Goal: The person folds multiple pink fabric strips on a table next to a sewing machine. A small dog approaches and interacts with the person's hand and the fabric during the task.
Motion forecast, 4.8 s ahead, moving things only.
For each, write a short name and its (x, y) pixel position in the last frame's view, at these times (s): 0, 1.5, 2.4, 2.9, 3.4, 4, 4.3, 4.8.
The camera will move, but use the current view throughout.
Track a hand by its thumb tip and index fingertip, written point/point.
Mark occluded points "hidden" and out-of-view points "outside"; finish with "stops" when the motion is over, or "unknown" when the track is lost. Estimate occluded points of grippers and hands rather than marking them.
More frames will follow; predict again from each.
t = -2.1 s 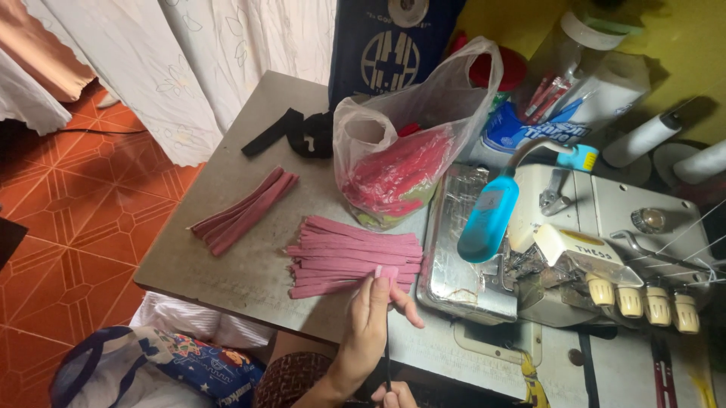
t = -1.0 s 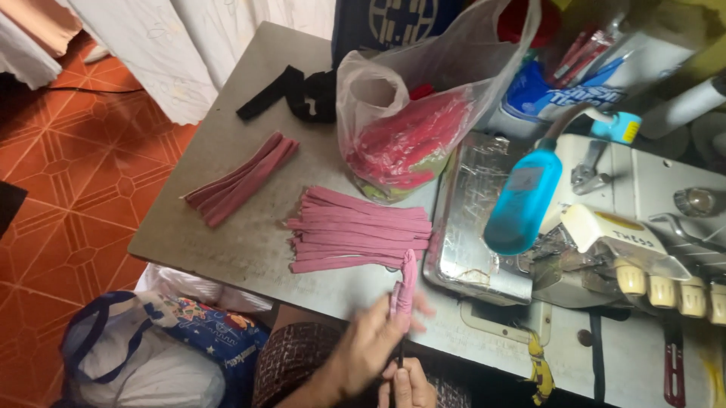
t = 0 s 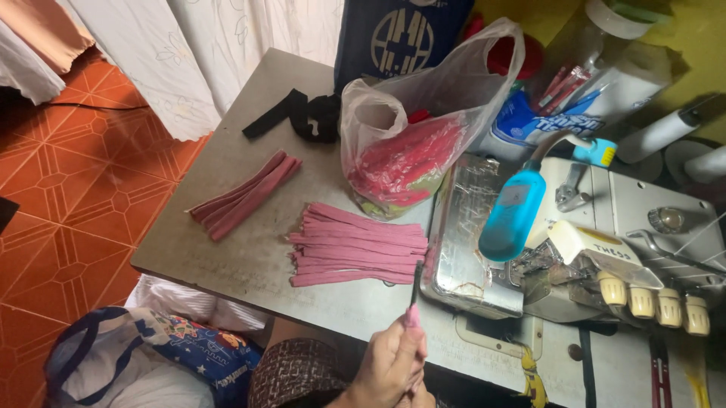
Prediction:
thin black rod: (416, 289) (446, 343) (419, 327) (593, 344) (483, 292) (425, 318) (426, 324) (401, 339)
pink fabric strip: (413, 320) (368, 351) (386, 385) (400, 378) (384, 239) (381, 241) hidden hidden
left hand: (401, 313)/(414, 344) (346, 345)/(356, 299) (381, 384)/(397, 330) (318, 387)/(333, 387) (337, 246)/(324, 246) (345, 231)/(348, 220) (346, 227)/(341, 226) (384, 284)/(379, 218)
right hand: (399, 381)/(392, 369) (400, 390)/(391, 389) (388, 377)/(389, 390) (488, 360)/(470, 382) (452, 306)/(460, 281) (416, 362)/(407, 346) (412, 369)/(403, 358) (394, 377)/(387, 367)

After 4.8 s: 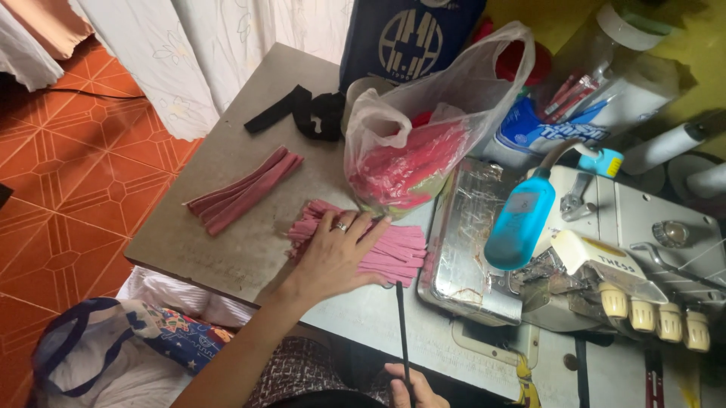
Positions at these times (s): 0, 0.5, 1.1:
left hand: (389, 282)/(387, 216) (341, 223)/(332, 193) (246, 200)/(241, 196)

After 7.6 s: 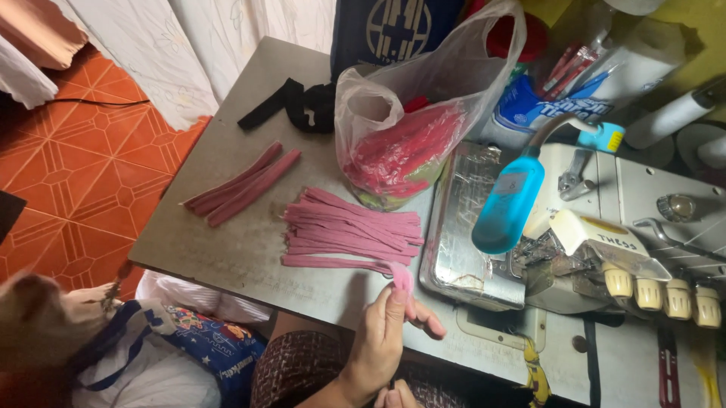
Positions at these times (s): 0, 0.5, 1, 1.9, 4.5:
thin black rod: hidden (407, 316) (401, 335) (391, 369) hidden
pink fabric strip: (400, 283) (411, 244) (422, 297) (385, 279) (372, 281)
left hand: (398, 290)/(414, 318) (404, 348)/(423, 353) (420, 303)/(436, 329) (387, 282)/(409, 311) (360, 255)/(385, 288)

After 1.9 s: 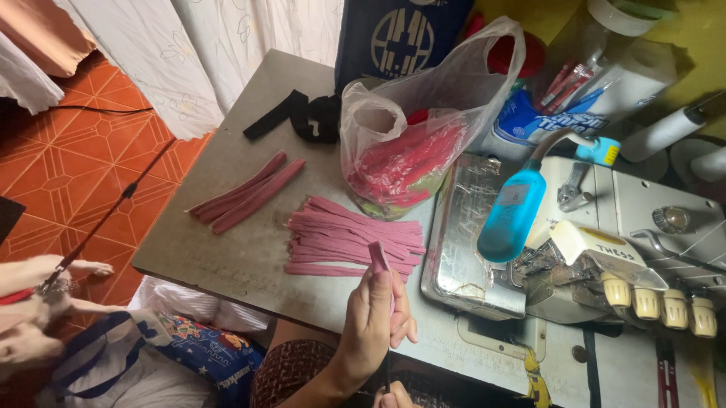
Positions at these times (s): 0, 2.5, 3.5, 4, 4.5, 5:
thin black rod: (387, 365) hidden (380, 351) (380, 359) (385, 364) (377, 341)
pink fabric strip: (381, 270) (368, 272) (373, 271) (370, 278) (386, 284) (372, 282)
left hand: (383, 272)/(404, 301) (357, 247)/(381, 279) (362, 256)/(391, 273) (362, 253)/(384, 284) (380, 281)/(401, 316) (371, 269)/(411, 263)

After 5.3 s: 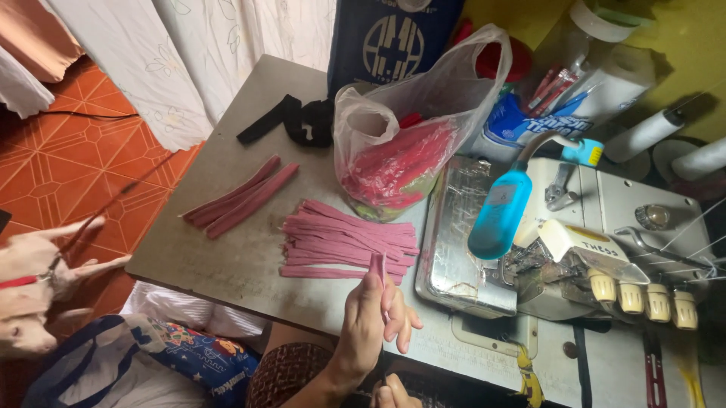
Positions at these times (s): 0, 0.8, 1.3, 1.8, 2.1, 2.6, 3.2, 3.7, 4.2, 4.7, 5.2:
thin black rod: (382, 363) (381, 359) (398, 290) (466, 321) (518, 345) (558, 360) (616, 381) (490, 306) (422, 339) (406, 345) (407, 347)
pink fabric strip: (379, 275) (383, 282) (404, 323) (381, 295) (439, 359) (576, 353) (421, 369) (363, 255) (372, 252) hidden hidden
left hand: (371, 272)/(398, 317) (370, 274)/(390, 303) (409, 321)/(440, 327) (379, 301)/(388, 315) (431, 368)/(416, 366) (352, 381)/(331, 391) (347, 368)/(343, 375) (310, 235)/(299, 215) (356, 251)/(357, 253) (368, 260)/(365, 235) (371, 238)/(372, 245)
right hand: (386, 382)/(378, 402) (388, 383)/(375, 399) (404, 375)/(404, 353) (439, 393)/outside (428, 364)/(430, 352) (578, 370)/(565, 376) (506, 358)/(500, 356) (432, 313)/(448, 289) (409, 359)/(398, 353) (403, 368)/(391, 363) (402, 370)/(392, 365)

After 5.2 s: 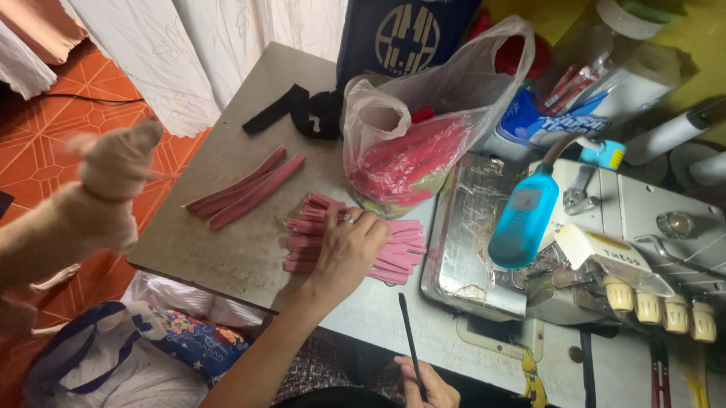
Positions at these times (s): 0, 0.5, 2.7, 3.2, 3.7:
thin black rod: (412, 343) (406, 343) hidden (388, 315) (390, 320)
pink fabric strip: hidden hidden (378, 231) (375, 242) (375, 252)
left hand: (379, 232)/(380, 239) (387, 253)/(383, 215) (377, 244)/(381, 229) (379, 259)/(378, 254) (382, 270)/(387, 264)

